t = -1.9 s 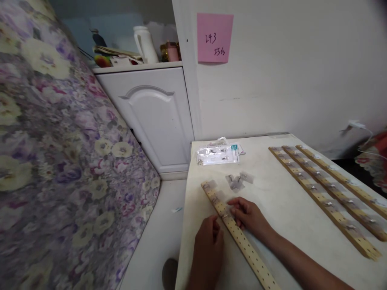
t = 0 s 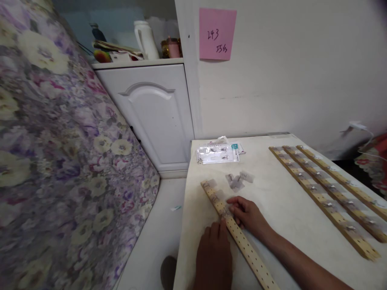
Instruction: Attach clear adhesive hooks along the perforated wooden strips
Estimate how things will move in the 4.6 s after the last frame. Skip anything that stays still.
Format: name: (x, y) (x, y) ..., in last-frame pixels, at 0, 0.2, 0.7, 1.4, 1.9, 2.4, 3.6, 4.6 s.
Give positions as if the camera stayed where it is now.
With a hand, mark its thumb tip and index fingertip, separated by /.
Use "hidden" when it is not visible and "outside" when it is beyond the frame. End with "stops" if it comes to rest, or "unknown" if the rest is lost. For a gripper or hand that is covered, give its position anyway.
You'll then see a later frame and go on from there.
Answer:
left hand: (220, 243)/(225, 221) (220, 244)/(226, 222) (220, 243)/(226, 222) (219, 243)/(225, 221) (221, 244)/(226, 221) (221, 244)/(225, 221) (220, 244)/(224, 220) (225, 239)/(231, 231)
right hand: (230, 207)/(227, 204) (230, 208)/(228, 204) (230, 208)/(228, 204) (229, 207)/(228, 205) (229, 209)/(228, 205) (229, 208)/(227, 205) (228, 209)/(228, 203) (260, 179)/(259, 180)

